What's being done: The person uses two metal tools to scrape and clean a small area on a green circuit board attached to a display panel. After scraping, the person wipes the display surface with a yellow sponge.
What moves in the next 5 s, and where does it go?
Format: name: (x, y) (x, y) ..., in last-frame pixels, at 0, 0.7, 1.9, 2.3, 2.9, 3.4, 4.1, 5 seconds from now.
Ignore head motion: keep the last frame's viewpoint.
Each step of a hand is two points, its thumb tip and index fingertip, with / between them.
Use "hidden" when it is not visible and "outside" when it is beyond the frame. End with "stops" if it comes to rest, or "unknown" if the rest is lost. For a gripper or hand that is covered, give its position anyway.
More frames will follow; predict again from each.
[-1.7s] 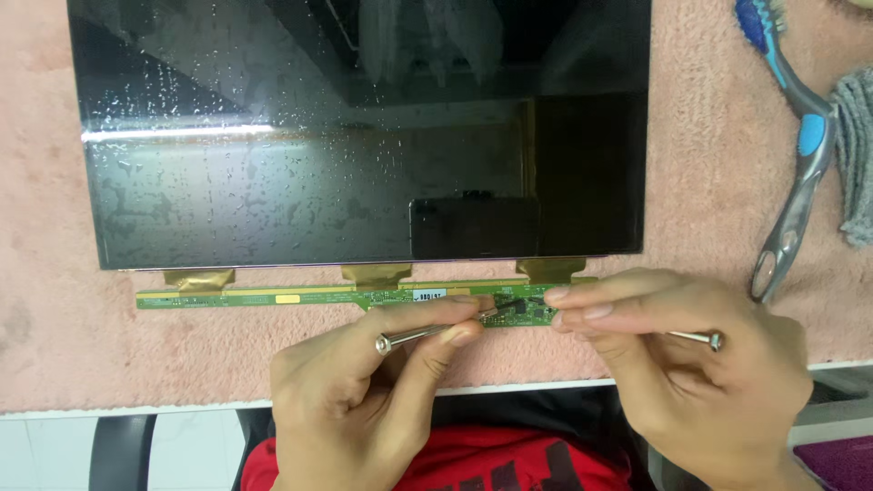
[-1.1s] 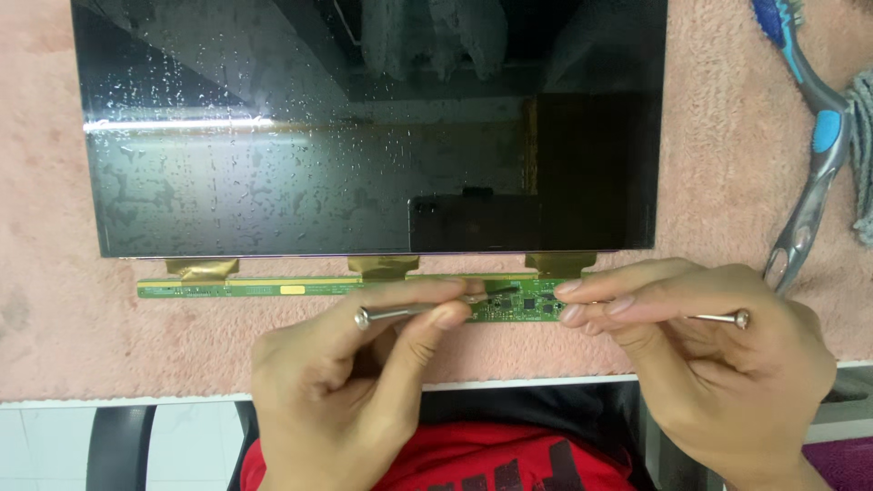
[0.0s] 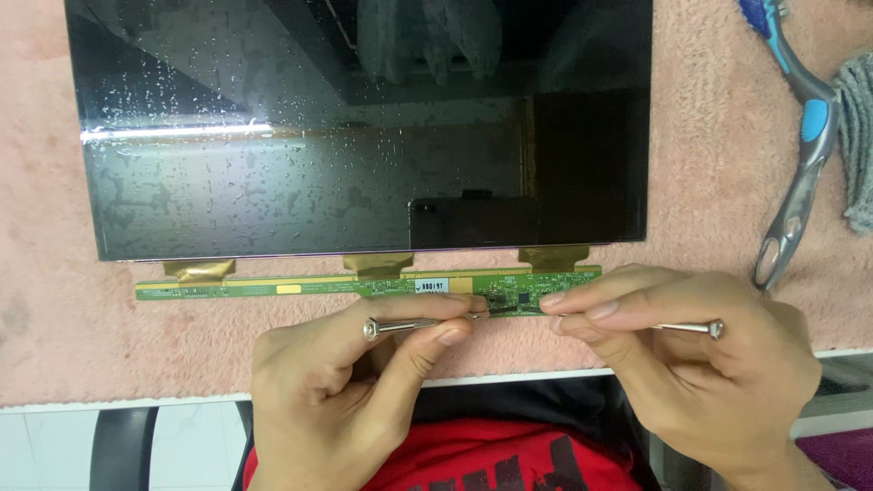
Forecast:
silver precision screwdriver: (663, 326) (670, 315) (663, 328) (663, 331) (664, 334) (671, 330) (680, 321) (668, 332)
right hand: (566, 316)/(597, 308) (582, 307)/(602, 307) (575, 310)/(592, 313) (579, 308)/(595, 315) (571, 314)/(592, 320) (579, 315)/(601, 318) (590, 314)/(616, 311) (572, 313)/(590, 321)

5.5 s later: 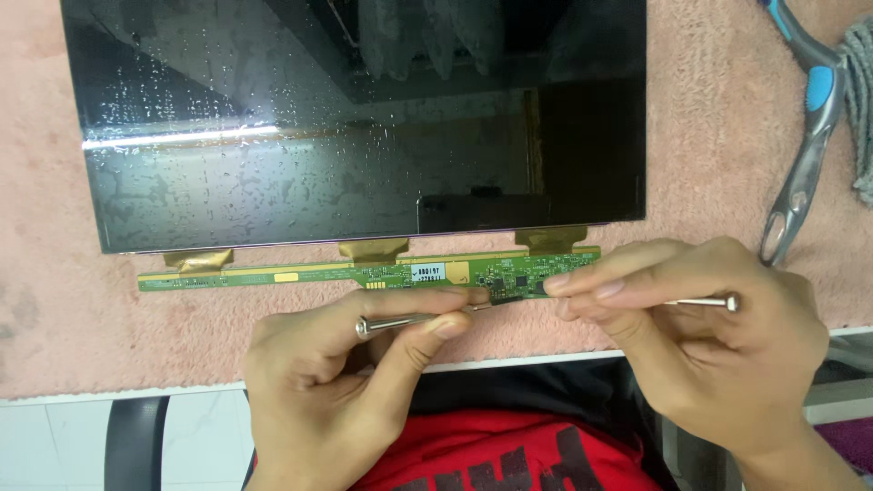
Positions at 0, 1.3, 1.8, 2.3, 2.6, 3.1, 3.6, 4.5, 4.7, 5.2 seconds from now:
silver precision screwdriver: (421, 316) (429, 320) (433, 319) (431, 318) (432, 319) (435, 320) stops
right hand: (585, 295)/(609, 297) (582, 295)/(601, 295) (575, 297)/(590, 299) (583, 293)/(600, 296) (585, 294)/(600, 296) (578, 298)/(592, 296) (582, 304)/(601, 297) stops

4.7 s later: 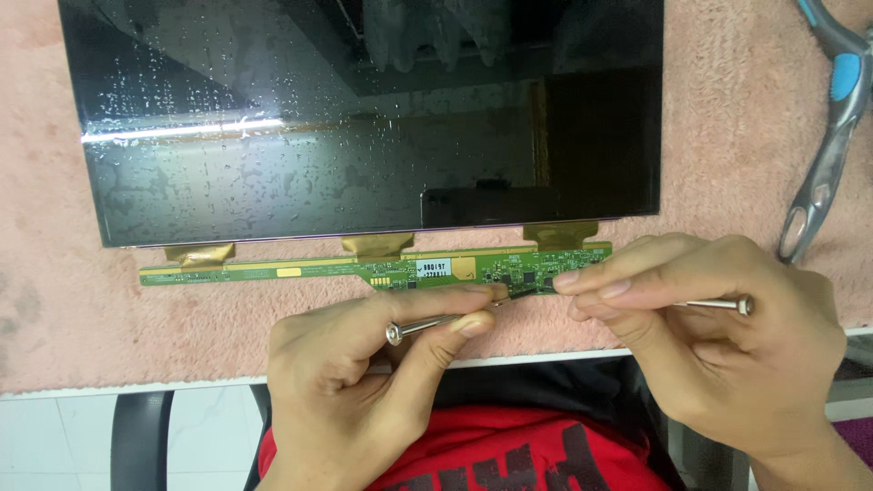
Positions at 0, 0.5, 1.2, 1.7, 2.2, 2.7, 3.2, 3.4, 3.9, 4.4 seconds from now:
silver precision screwdriver: (445, 319) (445, 319) (403, 293) (399, 292) (402, 295) (405, 295) stops
left hand: (476, 314)/(483, 299) (477, 311)/(483, 298) (435, 289)/(437, 277) (434, 291)/(429, 275) (437, 292)/(434, 274) (438, 294)/(435, 275) stops

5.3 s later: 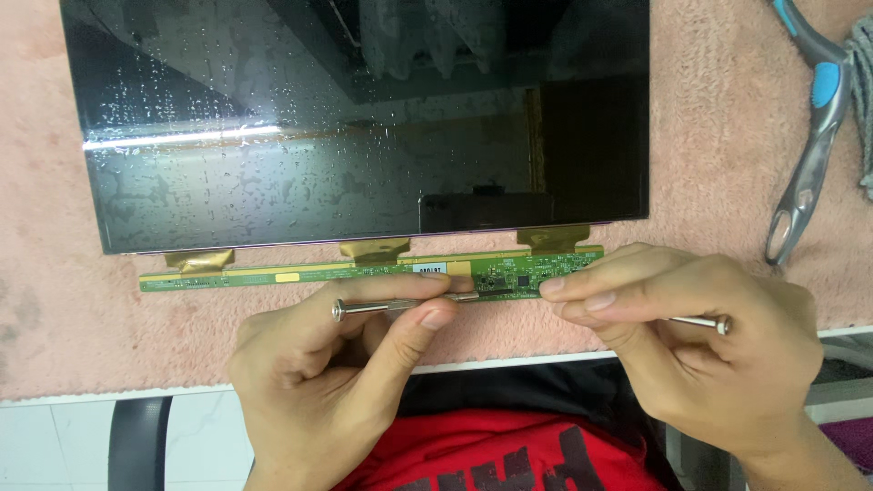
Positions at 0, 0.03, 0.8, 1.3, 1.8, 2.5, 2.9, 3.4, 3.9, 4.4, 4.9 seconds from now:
silver precision screwdriver: (408, 303) (408, 303) (410, 302) (412, 305) (436, 321) (439, 318) stops
silver precision screwdriver: (674, 318) (671, 319) (670, 319) (691, 306) (679, 311) (652, 311) stops
left hand: (439, 301)/(437, 281) (440, 302)/(437, 281) (441, 300)/(442, 281) (446, 305)/(442, 286) (471, 323)/(470, 297) (470, 315)/(473, 299) stops
right hand: (569, 299)/(591, 305) (569, 299)/(591, 305) (569, 298)/(589, 306) (586, 298)/(611, 293) (568, 307)/(611, 296) (573, 290)/(602, 294) (567, 296)/(599, 294) (568, 305)/(602, 290) (564, 300)/(599, 297) (572, 299)/(614, 300) (570, 304)/(606, 301)

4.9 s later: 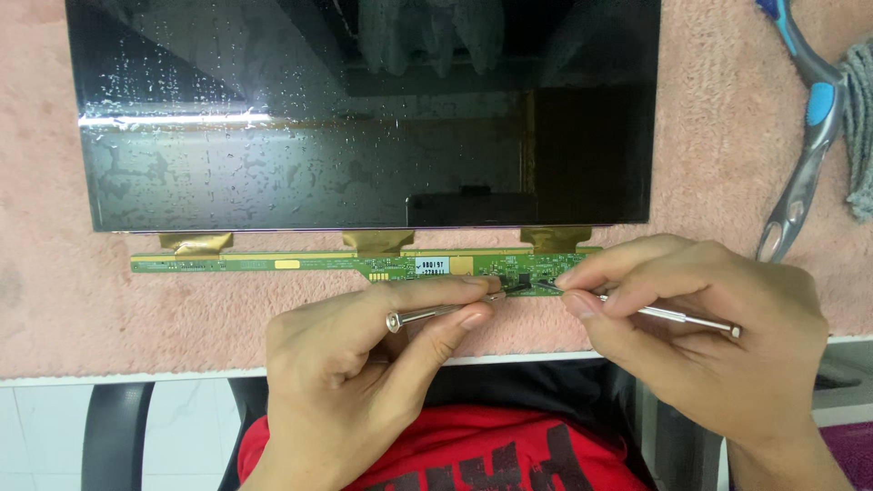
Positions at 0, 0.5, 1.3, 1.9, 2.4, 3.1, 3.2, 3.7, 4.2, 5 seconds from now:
silver precision screwdriver: (445, 310) (445, 310) (445, 312) (450, 313) (441, 309) (440, 298) (440, 298) (442, 298) (427, 297) (431, 297)
left hand: (476, 309)/(476, 293) (479, 312)/(476, 294) (477, 308)/(480, 293) (481, 309)/(484, 294) (476, 307)/(473, 289) (472, 297)/(468, 276) (472, 296)/(471, 276) (472, 297)/(471, 278) (461, 298)/(458, 273) (464, 299)/(461, 274)
right hand: (570, 304)/(605, 303) (571, 297)/(612, 299) (571, 294)/(613, 295) (568, 298)/(607, 298) (567, 300)/(614, 297) (569, 286)/(612, 291) stops

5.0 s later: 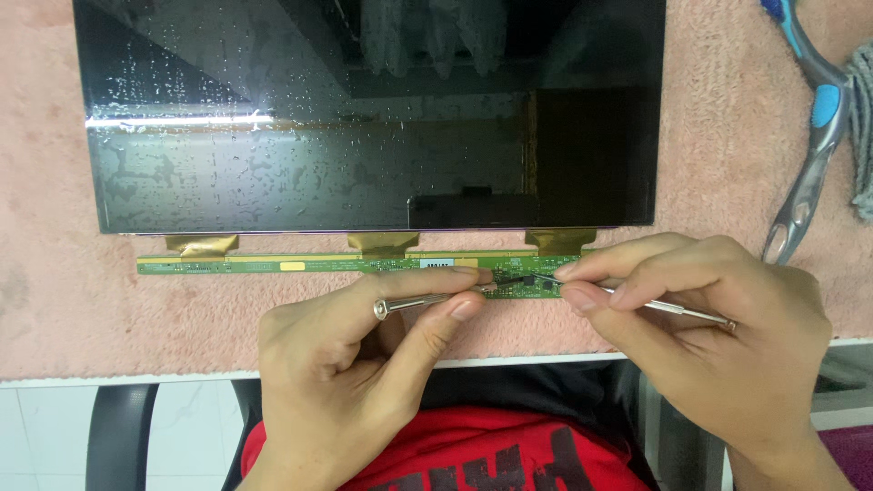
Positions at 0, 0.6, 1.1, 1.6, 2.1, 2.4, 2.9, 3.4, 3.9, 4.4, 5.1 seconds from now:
silver precision screwdriver: (436, 297) (432, 296) (430, 298) (433, 301) (430, 320) (407, 310) (446, 304) (471, 307) stops
silver precision screwdriver: (651, 303) (650, 305) (643, 310) (647, 313) (711, 290) (733, 279) (667, 288) (672, 284) (681, 291) (681, 291) (674, 294)
left hand: (469, 299)/(467, 275) (467, 298)/(464, 273) (464, 298)/(460, 277) (464, 300)/(461, 284) (474, 316)/(469, 292) (451, 307)/(468, 295) (484, 300)/(506, 285) (502, 311)/(511, 290) stops
right hand: (572, 290)/(615, 295) (569, 288)/(613, 294) (558, 289)/(595, 296) (558, 295)/(599, 300) (636, 287)/(681, 273) (691, 300)/(687, 253) (609, 288)/(636, 282) (608, 288)/(644, 278) (612, 284)/(646, 286) (615, 289)/(646, 285) (600, 293)/(638, 286)

